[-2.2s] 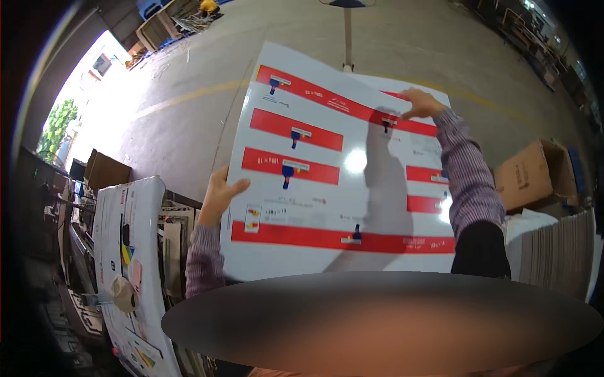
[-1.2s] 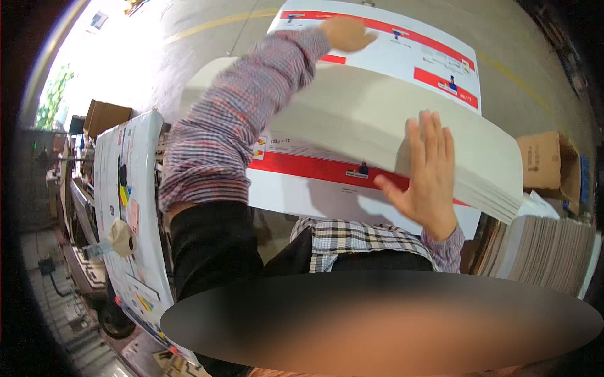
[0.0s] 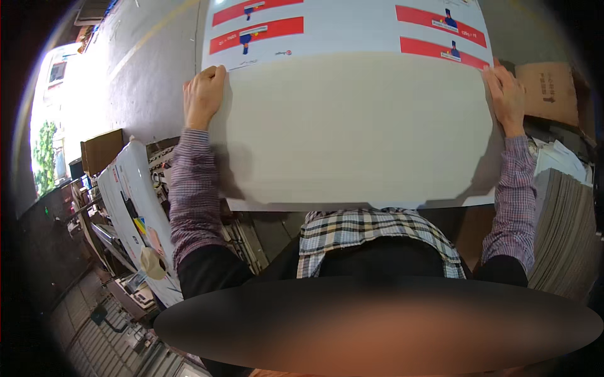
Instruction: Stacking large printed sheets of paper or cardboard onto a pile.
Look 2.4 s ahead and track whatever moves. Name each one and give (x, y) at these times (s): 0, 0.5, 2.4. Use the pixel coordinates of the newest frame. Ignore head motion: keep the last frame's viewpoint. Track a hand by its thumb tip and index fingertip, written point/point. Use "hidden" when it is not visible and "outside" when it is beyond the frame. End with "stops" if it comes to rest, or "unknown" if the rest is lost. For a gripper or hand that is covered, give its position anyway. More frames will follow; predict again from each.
bundle of red-and-white printed sheets: (359, 132) (351, 130) (380, 56)
left hand: (220, 67)/(220, 78) (197, 87)/(202, 90) (187, 47)/(189, 45)
right hand: (487, 70)/(488, 71) (494, 72)/(496, 74) (524, 77)/(523, 91)

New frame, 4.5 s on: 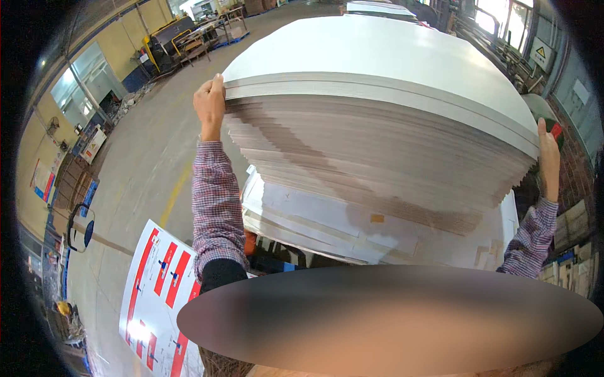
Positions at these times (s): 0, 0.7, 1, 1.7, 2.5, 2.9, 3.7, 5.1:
bundle of red-and-white printed sheets: (382, 55) (372, 57) (363, 54) hidden hidden hidden hidden hidden
bundle of red-and-white printed sheets: (162, 309) (162, 309) (162, 309) (162, 309) (192, 318) (203, 330) (173, 348) outside
left hand: (211, 73)/(213, 90) (205, 77)/(209, 72) (205, 80)/(208, 75) (166, 365)/(165, 360) (207, 374)/(188, 367) (211, 372)/(191, 362) outside outside
right hand: (532, 121)/(531, 133) (546, 123)/(532, 119) (540, 119)/(530, 120) (235, 277)/(237, 271) (206, 222)/(208, 218) (190, 238)/(198, 233) (216, 330)/(198, 327) (164, 318)/(152, 303)

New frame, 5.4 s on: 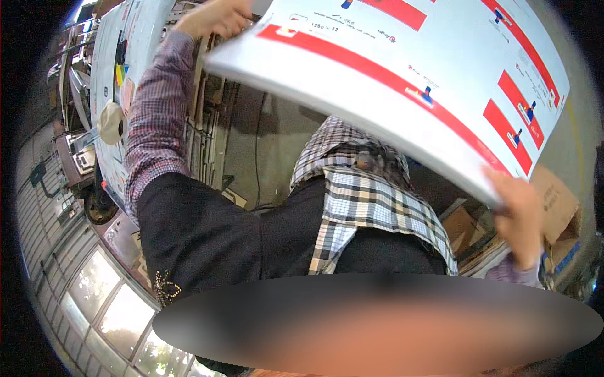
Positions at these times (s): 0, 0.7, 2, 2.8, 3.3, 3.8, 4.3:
bundle of red-and-white printed sheets: (434, 61) (439, 50) (471, 23) (426, 85) (420, 88) (421, 88) (422, 78)
left hand: outside/(254, 9) outside unknown
right hand: (507, 203)/(496, 169) (442, 195)/(449, 165) (522, 79)/(528, 45) (510, 77)/(510, 101) (539, 122)/(534, 131) (544, 149)/(543, 148) (550, 173)/(552, 177)

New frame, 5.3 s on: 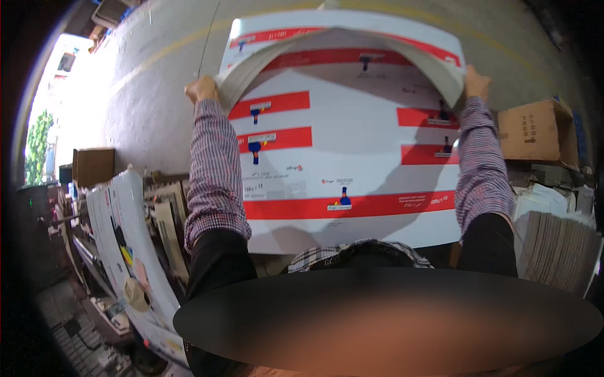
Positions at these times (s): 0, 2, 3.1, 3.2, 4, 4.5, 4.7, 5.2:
bundle of red-and-white printed sheets: (344, 40) (589, 256) (588, 259) (589, 256) hidden hidden hidden hidden
bundle of red-and-white printed sheets: (351, 132) (351, 132) (351, 132) (351, 132) (351, 132) (338, 78) (341, 75) (345, 71)
right hand: (469, 66)/(481, 79) (539, 361)/(533, 367) (525, 370)/(520, 371) (525, 370)/(521, 371) (488, 165)/(488, 163) (457, 143)/(464, 154) (456, 142)/(461, 153) (465, 138)/(463, 146)

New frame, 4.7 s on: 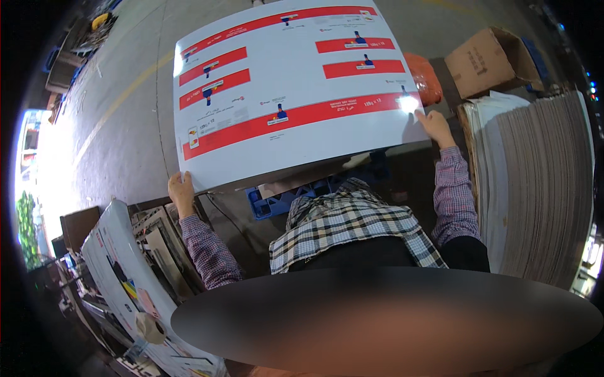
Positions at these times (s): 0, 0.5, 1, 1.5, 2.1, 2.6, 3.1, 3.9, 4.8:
bundle of red-and-white printed sheets: (288, 75) (288, 72) (284, 73) (273, 107) (282, 138) (282, 139) (286, 144) (298, 130) (297, 132)
left hand: (188, 172)/(180, 174) (190, 176)/(181, 177) (261, 157)/(260, 139) (236, 176)/(238, 166) (242, 114)/(232, 102) (188, 135)/(165, 136) (191, 215)/(190, 212) (184, 169)/(188, 166) (160, 157)/(148, 150)
right hand: (418, 110)/(426, 120) (426, 104)/(427, 112) (452, 70)/(451, 70) (405, 151)/(401, 136) (350, 72)/(348, 58) (340, 76)/(340, 54) (401, 185)/(367, 173) (385, 175)/(381, 157) (317, 53)/(320, 41)

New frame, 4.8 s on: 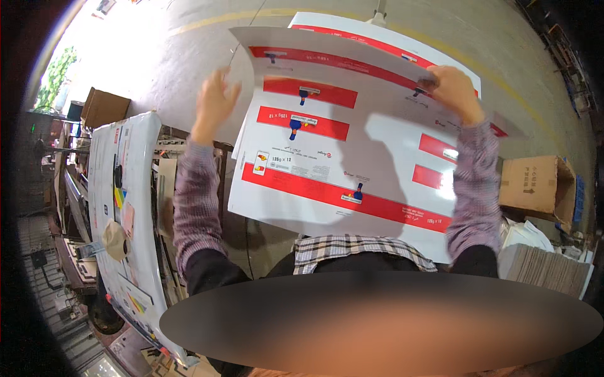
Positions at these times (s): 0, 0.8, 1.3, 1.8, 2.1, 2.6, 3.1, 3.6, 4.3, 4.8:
bundle of red-and-white printed sheets: (368, 137) (369, 174) (361, 173) (358, 170) (357, 165) (355, 160) (378, 114) (416, 81) (390, 302) (579, 289)
left hand: (244, 83)/(235, 71) (356, 109)/(338, 113) (311, 96)/(302, 102) (265, 87)/(259, 88) (250, 85)/(247, 89) (233, 98)/(223, 105) (258, 64)/(249, 62) (263, 52)/(263, 55) (287, 25)/(299, 33) unknown
right hand: (426, 84)/(432, 77) (429, 140)/(439, 152) (447, 141)/(451, 151) (470, 153)/(473, 158) (478, 156)/(480, 158) (497, 186)/(498, 194) (501, 148)/(495, 160) (505, 136)/(511, 145) outside/(444, 370) unknown

